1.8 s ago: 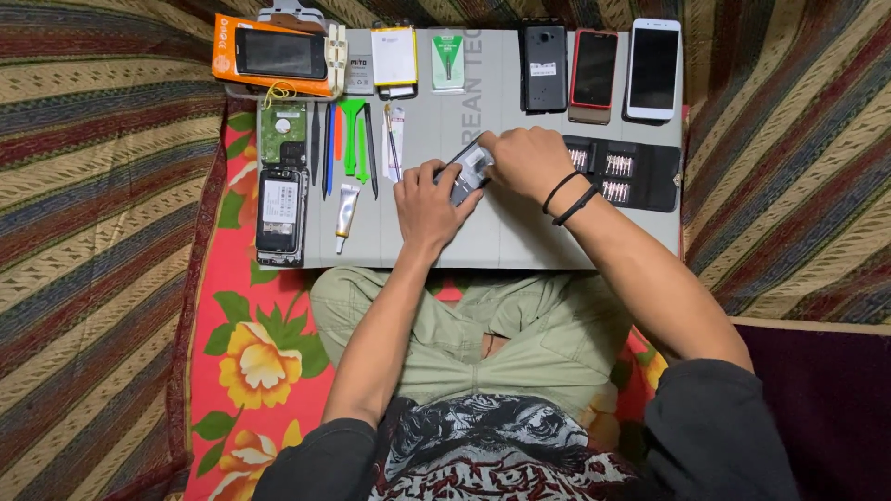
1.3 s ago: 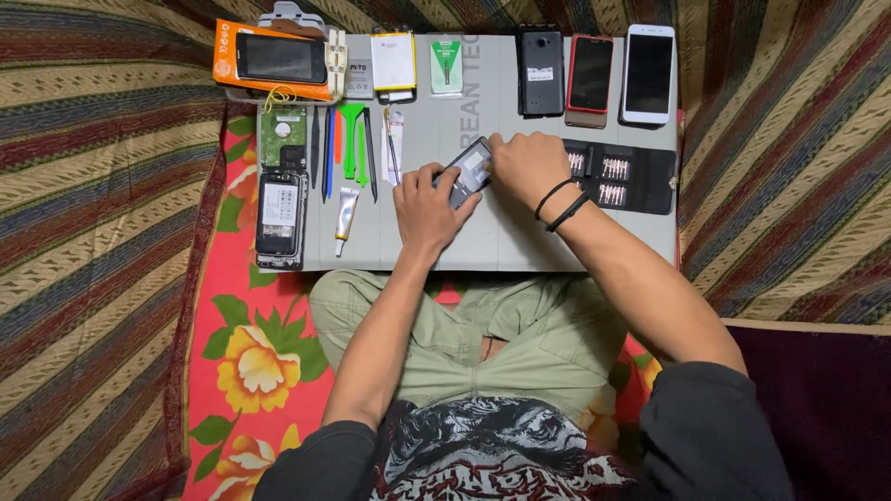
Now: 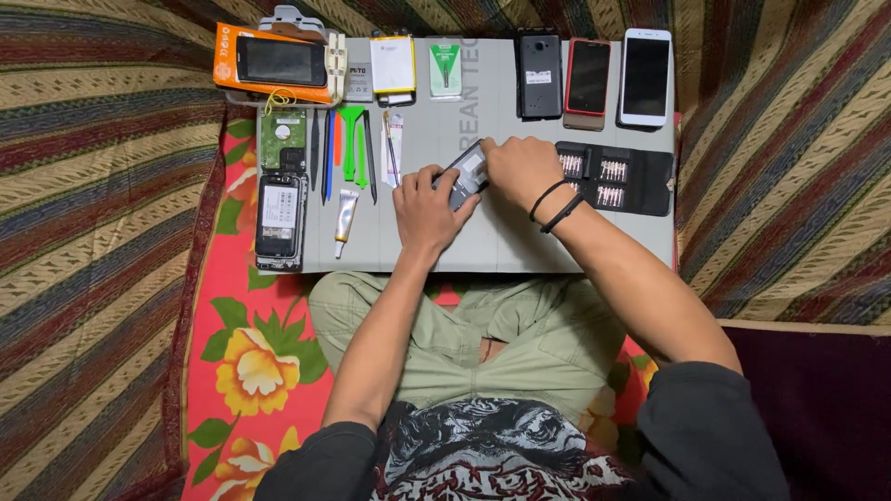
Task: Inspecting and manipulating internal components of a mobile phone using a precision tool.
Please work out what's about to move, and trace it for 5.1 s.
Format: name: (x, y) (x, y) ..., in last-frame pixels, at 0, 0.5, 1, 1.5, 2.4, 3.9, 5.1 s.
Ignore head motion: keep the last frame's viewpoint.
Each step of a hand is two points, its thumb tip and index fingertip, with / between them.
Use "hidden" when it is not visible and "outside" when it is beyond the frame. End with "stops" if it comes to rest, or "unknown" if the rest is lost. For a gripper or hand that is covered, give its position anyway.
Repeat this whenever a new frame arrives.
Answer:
right hand: (507, 166)/(496, 147) (490, 177)/(496, 149) (506, 171)/(485, 149) (497, 173)/(485, 154) (499, 174)/(490, 158) (565, 121)/(555, 110) (551, 156)/(553, 140)

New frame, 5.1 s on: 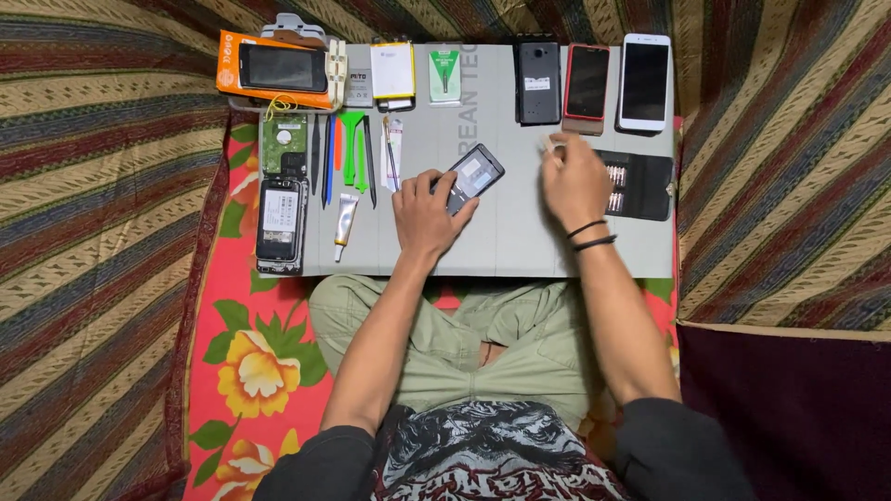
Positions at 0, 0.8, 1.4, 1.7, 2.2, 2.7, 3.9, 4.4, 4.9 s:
gold precision screwdriver: (548, 147) (515, 173) (513, 179) stops
metal tweezers: (358, 153) (358, 153) hidden hidden hidden (367, 136) (480, 218) (521, 179) (527, 189)
left hand: (476, 199)/(453, 176) (458, 189)/(454, 183) (412, 161)/(411, 145) (386, 149)/(375, 145) (384, 145)/(370, 145) (376, 138)/(372, 139) (445, 188)/(452, 182) (385, 173)/(387, 162) (458, 213)/(431, 179)
right hand: (551, 158)/(553, 142) (516, 183)/(528, 168) (513, 195)/(523, 181) (512, 195)/(519, 187) (512, 194)/(515, 189) (516, 195)/(516, 190) (487, 218)/(485, 216) (525, 197)/(528, 173) (526, 194)/(525, 185)

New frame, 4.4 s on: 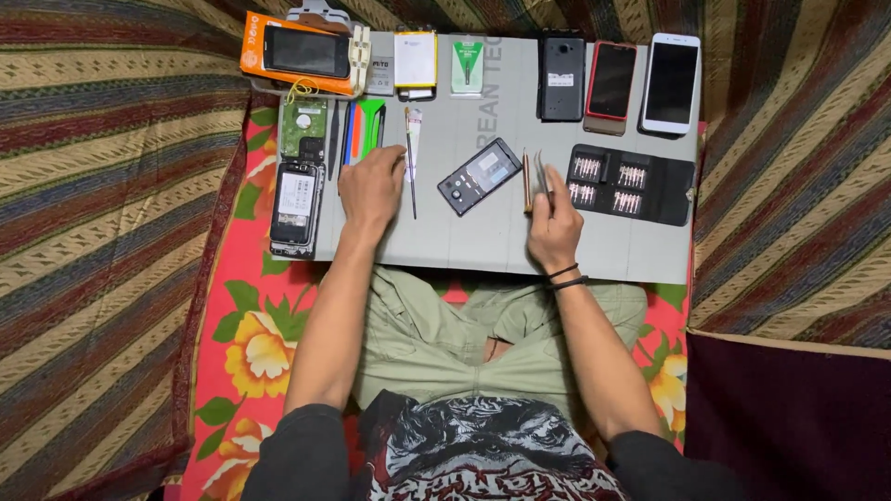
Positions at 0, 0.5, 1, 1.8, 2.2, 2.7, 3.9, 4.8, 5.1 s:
metal tweezers: (540, 177) (546, 187) (554, 191) (509, 199) stops
left hand: (402, 163)/(404, 152) (474, 208)/(448, 171) stops
right hand: (543, 195)/(548, 170) (544, 193)/(544, 183) (552, 189)/(546, 184) (498, 195)/(498, 192) stops

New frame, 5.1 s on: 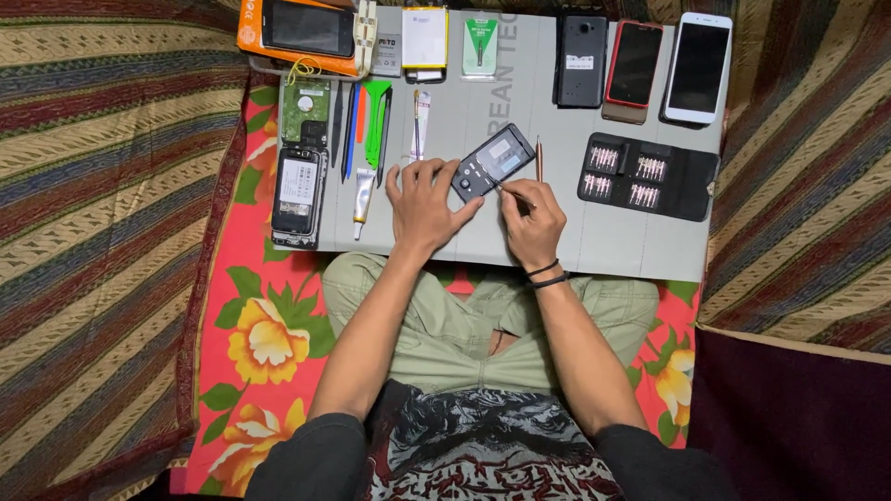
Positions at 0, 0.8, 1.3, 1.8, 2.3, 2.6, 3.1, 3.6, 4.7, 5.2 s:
metal tweezers: (515, 192) (515, 192) (517, 190) (519, 191) (604, 124) (607, 99) (565, 128) (559, 133) (548, 134) (548, 133)
right hand: (507, 188)/(505, 186) (508, 188)/(506, 186) (508, 187)/(505, 185) (510, 187)/(508, 185) (588, 118)/(589, 118) (598, 98)/(598, 91) (556, 124)/(554, 119) (550, 130)/(545, 126) (537, 129)/(534, 127) (538, 128)/(534, 125)

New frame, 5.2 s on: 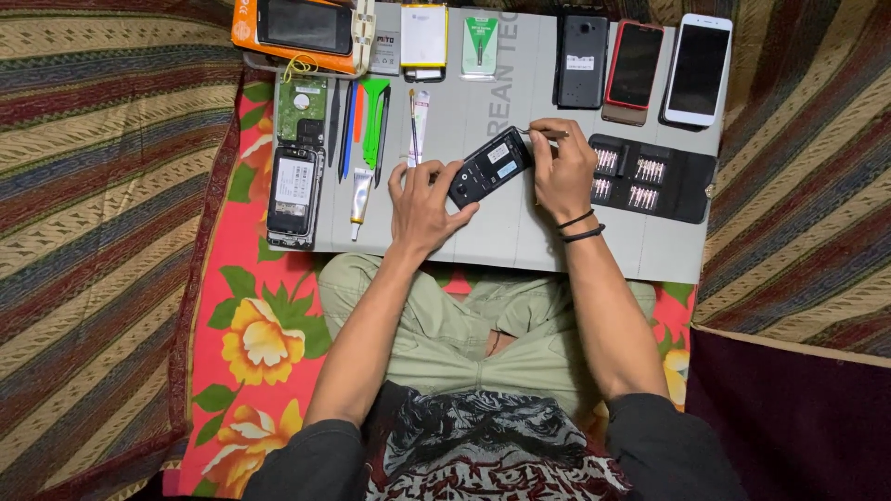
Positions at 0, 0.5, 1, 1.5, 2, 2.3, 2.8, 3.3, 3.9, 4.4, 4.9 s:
metal tweezers: (547, 132) (546, 131) (544, 132) (543, 130) (536, 137) (539, 138) (541, 136) (543, 138) (609, 99) (628, 108) (564, 154)
right hand: (537, 127)/(533, 124) (535, 127)/(531, 124) (533, 128)/(529, 125) (532, 127)/(528, 124) (525, 135)/(521, 132) (528, 136)/(524, 131) (535, 133)/(530, 129) (533, 134)/(529, 129) (598, 99)/(594, 93) (608, 106)/(608, 98) (547, 172)/(573, 138)

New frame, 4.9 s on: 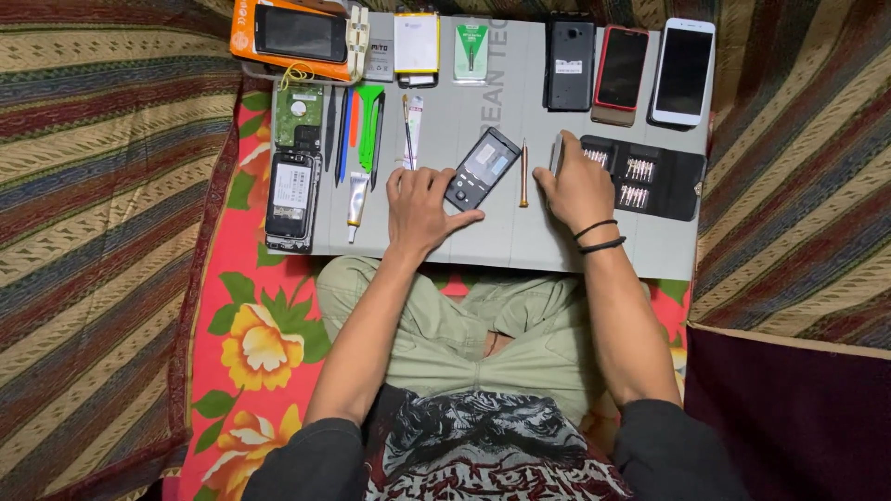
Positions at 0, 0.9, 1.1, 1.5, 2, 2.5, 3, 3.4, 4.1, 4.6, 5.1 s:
gold precision screwdriver: (525, 174) (528, 152) (536, 171) (521, 178) (516, 176) (510, 172) hidden hidden hidden hidden hidden
right hand: (542, 172)/(567, 138) (536, 183)/(518, 157) (533, 166)/(534, 153) (531, 168)/(524, 167) (523, 170)/(517, 171) (499, 169)/(516, 169) (502, 163)/(515, 172) (509, 160)/(515, 165) (496, 166)/(496, 149) (500, 170)/(494, 153) (503, 169)/(508, 164)

